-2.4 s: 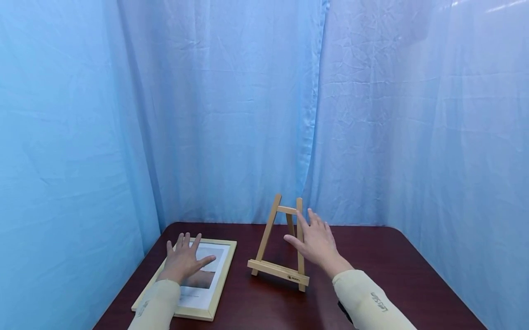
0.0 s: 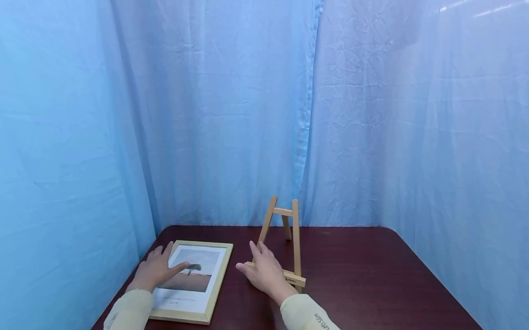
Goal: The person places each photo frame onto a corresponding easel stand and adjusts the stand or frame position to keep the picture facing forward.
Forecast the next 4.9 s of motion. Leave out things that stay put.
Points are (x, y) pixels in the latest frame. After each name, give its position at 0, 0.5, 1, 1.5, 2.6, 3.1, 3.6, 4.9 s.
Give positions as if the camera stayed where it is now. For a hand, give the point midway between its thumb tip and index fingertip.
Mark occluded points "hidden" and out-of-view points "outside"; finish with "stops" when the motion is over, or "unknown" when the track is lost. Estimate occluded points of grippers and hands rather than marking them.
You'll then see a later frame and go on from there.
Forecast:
wooden photo frame with tree picture: (185, 278) (185, 278) (185, 278) (185, 278) (186, 277) (188, 277) (193, 279) (196, 276)
left hand: (185, 252) (177, 256) (169, 260) (165, 264) (163, 271) unknown
right hand: (248, 250) (241, 257) (232, 266) (230, 271) (222, 280) (225, 282) (226, 289) (234, 284)

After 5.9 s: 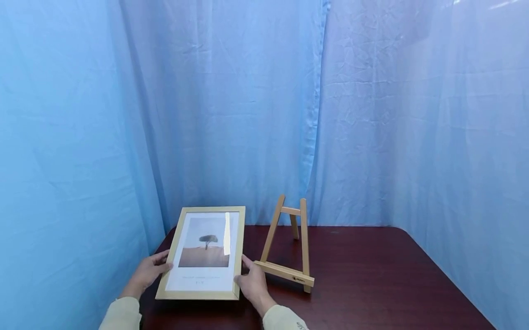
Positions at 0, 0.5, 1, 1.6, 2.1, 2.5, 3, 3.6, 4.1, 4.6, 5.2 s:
wooden photo frame with tree picture: (205, 251) (207, 238) (211, 228) (216, 223) (221, 220) (226, 219) (232, 219) (241, 218) (248, 217) (256, 217) (265, 217)
left hand: (177, 255) (179, 243) (182, 237) (187, 230) (191, 227) (197, 224) (202, 223) (211, 220) (218, 219) (226, 218) (234, 218)
right hand: (244, 264) (247, 252) (252, 244) (257, 240) (261, 239) (266, 239) (272, 239) (280, 237) (288, 237) (295, 237) (304, 238)

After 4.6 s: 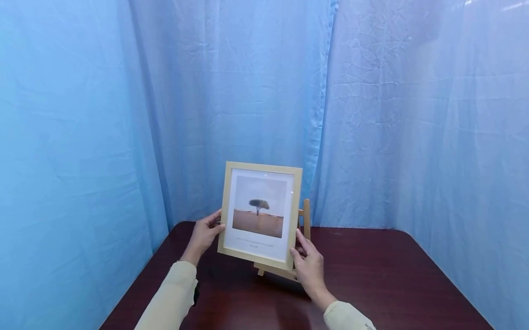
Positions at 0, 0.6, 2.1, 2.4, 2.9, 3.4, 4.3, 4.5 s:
wooden photo frame with tree picture: (259, 215) (267, 216) (285, 220) (287, 223) stops
left hand: (229, 216) (237, 216) (255, 218) (257, 220) (260, 224) stops
right hand: (297, 237) (306, 238) (324, 243) (327, 245) stops

